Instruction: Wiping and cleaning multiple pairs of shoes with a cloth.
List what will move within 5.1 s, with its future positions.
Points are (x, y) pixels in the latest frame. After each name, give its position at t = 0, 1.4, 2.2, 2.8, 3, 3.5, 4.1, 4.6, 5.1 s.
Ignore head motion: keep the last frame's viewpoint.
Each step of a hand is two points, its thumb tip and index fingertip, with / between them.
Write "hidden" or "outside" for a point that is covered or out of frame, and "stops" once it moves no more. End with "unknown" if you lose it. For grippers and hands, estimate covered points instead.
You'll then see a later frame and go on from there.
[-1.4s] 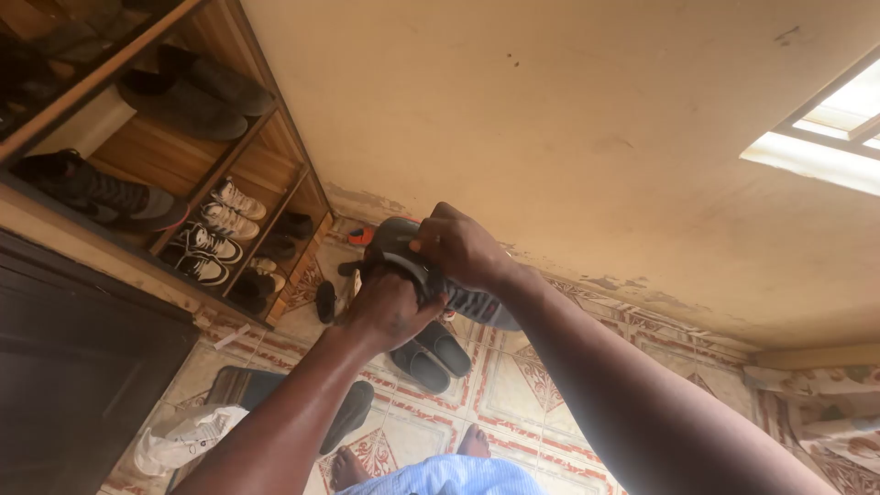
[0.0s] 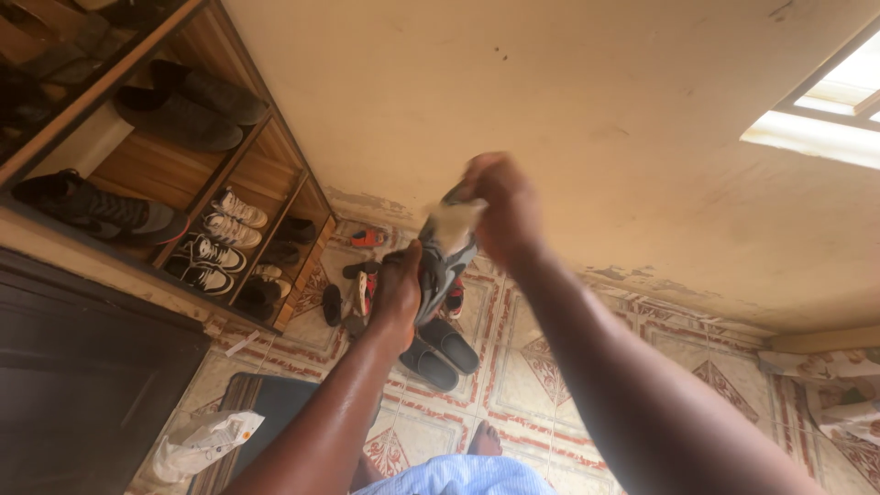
grey and black high-top sneaker with red sole: (443, 258) (412, 259) (416, 258) (458, 266) (447, 261) (449, 275) (419, 256) (412, 244) (390, 235)
small white cloth: (454, 220) (420, 229) (488, 201) (369, 306) (375, 333) hidden hidden (389, 207) (441, 188)
left hand: (416, 241)/(434, 267) (448, 286)/(435, 281) (443, 306)/(420, 341) (472, 335)/(447, 333) (470, 325)/(446, 313) (478, 333)/(459, 323) (449, 311)/(433, 314) (446, 286)/(434, 268) (430, 282)/(412, 276)
right hand: (483, 170)/(481, 172) (424, 245)/(423, 237) (502, 213)/(497, 209) (385, 292)/(366, 294) (389, 315)/(388, 319) (422, 232)/(415, 225) (470, 211)/(479, 195) (402, 223)/(395, 214) (453, 190)/(455, 180)

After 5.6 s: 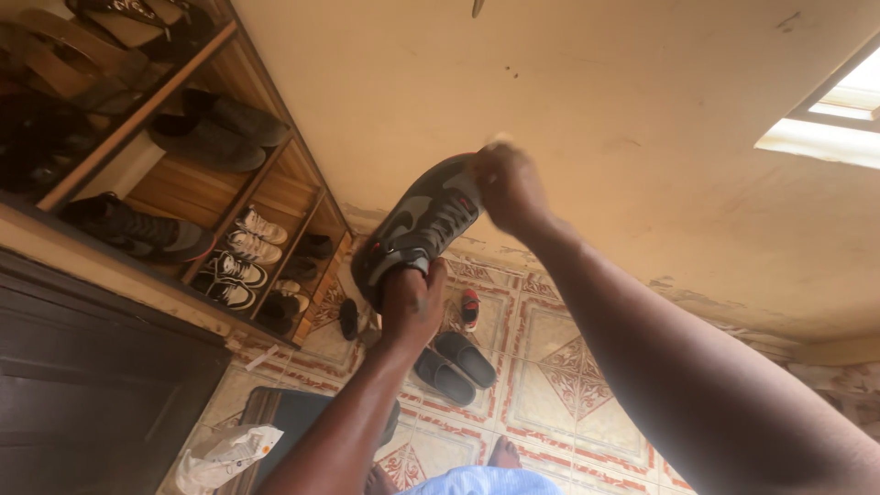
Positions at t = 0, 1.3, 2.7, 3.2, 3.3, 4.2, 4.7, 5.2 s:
grey and black high-top sneaker with red sole: (419, 227) (414, 204) (446, 233) (443, 233) (446, 237) (449, 228) (459, 251) (411, 228)
small white cloth: (498, 142) (434, 199) (451, 177) (444, 159) (446, 158) (457, 144) (457, 152) (407, 188)
left hand: (442, 263)/(435, 265) (391, 217)/(402, 211) (446, 239)/(445, 252) (443, 257)/(438, 256) (449, 256)/(445, 257) (429, 247)/(428, 254) (425, 248)/(426, 243) (375, 229)/(387, 221)
right hand: (481, 172)/(472, 169) (439, 202)/(446, 196) (450, 176)/(457, 160) (449, 163)/(447, 164) (435, 203)/(428, 195) (477, 142)/(487, 148) (477, 161)/(477, 156) (438, 224)/(438, 223)

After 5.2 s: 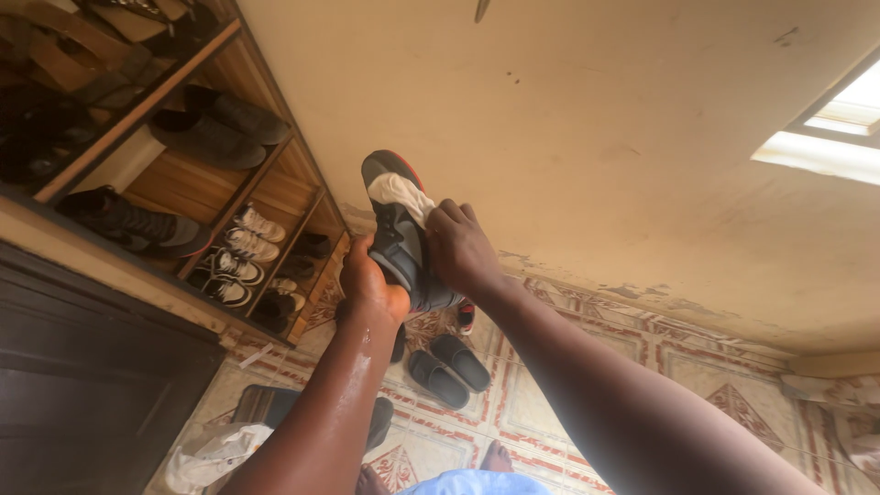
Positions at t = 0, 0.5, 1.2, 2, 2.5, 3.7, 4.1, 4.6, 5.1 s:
grey and black high-top sneaker with red sole: (403, 234) (375, 233) (379, 213) (395, 228) (375, 224) (377, 233) (367, 243) (389, 230) (422, 227)
small white cloth: (399, 194) (386, 214) (396, 193) (436, 214) (397, 241) (441, 206) (418, 236) (443, 220) (461, 245)
left hand: (366, 234)/(379, 227) (341, 228)/(365, 217) (391, 218)/(400, 208) (397, 236)/(391, 224) (363, 230)/(387, 224) (383, 226)/(385, 215) (380, 237)/(397, 232) (370, 235)/(373, 220) (399, 230)/(405, 214)
right hand: (430, 231)/(429, 230) (415, 256)/(417, 251) (403, 208)/(412, 198) (442, 223)/(450, 224) (400, 264)/(405, 252) (443, 210)/(451, 206) (404, 267)/(404, 259) (439, 225)/(443, 232) (446, 244)/(436, 236)

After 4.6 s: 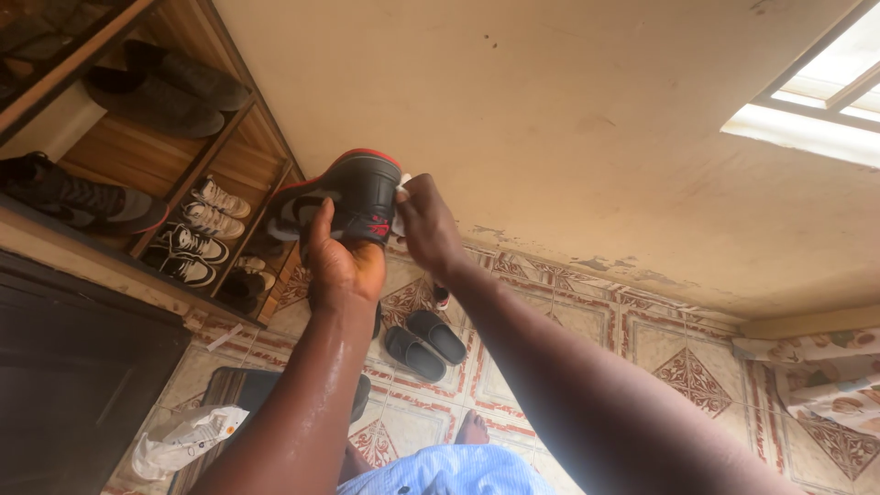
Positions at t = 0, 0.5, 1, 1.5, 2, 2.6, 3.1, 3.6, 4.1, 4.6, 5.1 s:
grey and black high-top sneaker with red sole: (344, 197) (380, 194) (363, 201) (369, 193) (345, 193) (315, 224) (238, 200) (163, 175) (137, 158) (113, 147) (96, 150)
small white cloth: (403, 186) (424, 214) (443, 240) (432, 174) (396, 176) hidden hidden hidden hidden (156, 146) (120, 133)
left hand: (321, 201)/(325, 186) (352, 197)/(361, 179) (368, 197)/(364, 186) (376, 254)/(362, 249) (365, 246)/(324, 237) (293, 253)/(281, 241) (197, 190)/(170, 160) (120, 157)/(89, 115) (81, 127)/(75, 124) (74, 132)/(69, 132) (61, 136)/(54, 129)
right hand: (398, 192)/(404, 199) (408, 212)/(397, 204) (435, 247)/(440, 224) (429, 173)/(421, 164) (395, 188)/(392, 152) (363, 224)/(378, 214) (279, 210)/(310, 227) (216, 188)/(244, 202) (191, 178)/(196, 180) (161, 143)/(152, 142) (125, 170)/(113, 149)

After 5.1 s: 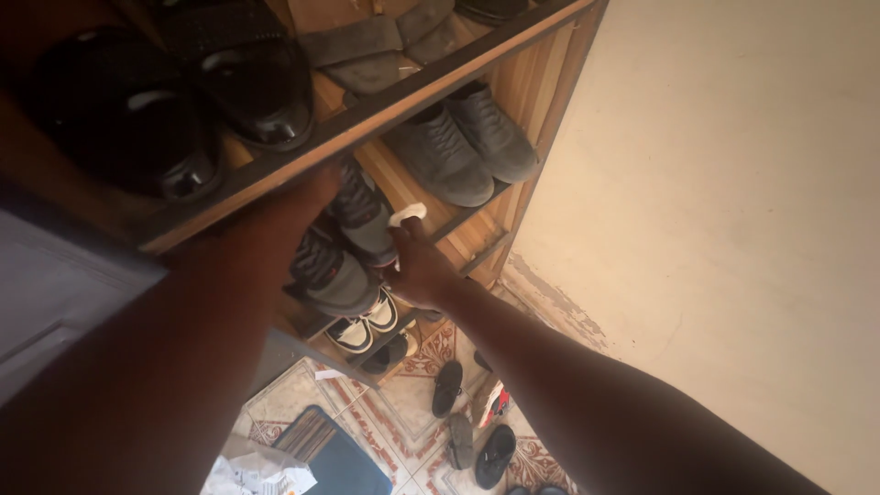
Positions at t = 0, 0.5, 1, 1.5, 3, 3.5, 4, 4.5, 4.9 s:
grey and black high-top sneaker with red sole: (362, 209) (359, 213) (353, 216) (349, 207) (360, 212) (355, 220) (333, 216) (329, 236) (328, 249)
grey and black high-top sneaker with red sole: (322, 267) (322, 267) (322, 267) (322, 267) (322, 267) (322, 267) (275, 242) (272, 264) (268, 270)
small white cloth: (407, 216) (393, 221) (378, 237) (367, 243) (371, 243) (370, 246) (354, 246) (363, 277) (363, 287)
left hand: (336, 164)/(334, 151) (329, 184)/(324, 168) (329, 198)/(313, 171) (321, 171)/(315, 163) (323, 150)/(318, 140) (323, 208)/(308, 161) (329, 306)/(335, 283) (342, 323)/(341, 310) (331, 318)/(327, 318)
right hand: (382, 270)/(384, 229) (379, 287)/(372, 240) (369, 310)/(371, 260) (353, 311)/(356, 266) (348, 311)/(355, 269) (347, 312)/(358, 274) (362, 324)/(357, 272) (390, 341)/(373, 303) (388, 357)/(372, 312)

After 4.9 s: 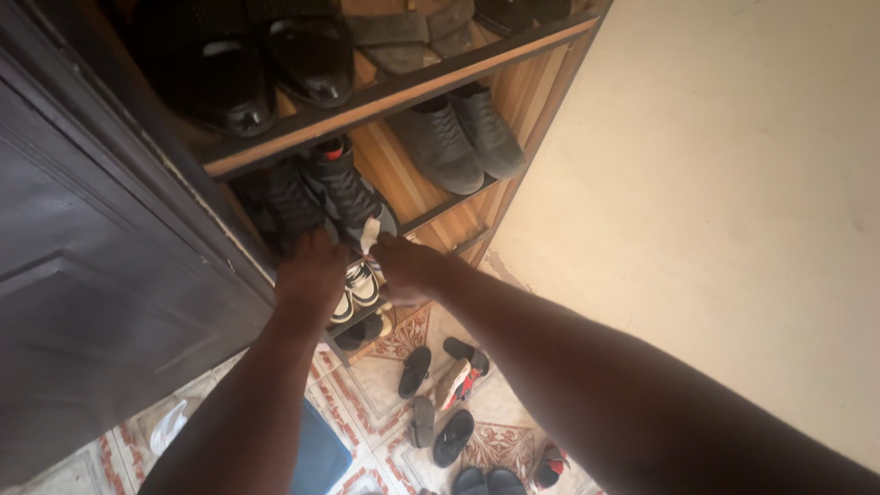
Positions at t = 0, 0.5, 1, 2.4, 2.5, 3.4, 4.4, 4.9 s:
grey and black high-top sneaker with red sole: (346, 195) (348, 193) (351, 197) (332, 180) stops
grey and black high-top sneaker with red sole: (289, 209) (289, 203) (293, 214) (272, 203) stops
small white cloth: (370, 234) (397, 215) (392, 216) outside outside outside outside outside
left hand: (338, 258)/(334, 258) (336, 270)/(346, 253) (349, 290)/(341, 258) outside outside outside outside outside
right hand: (385, 294)/(374, 257) (387, 261)/(405, 227) (397, 262)/(405, 230) outside outside outside outside outside

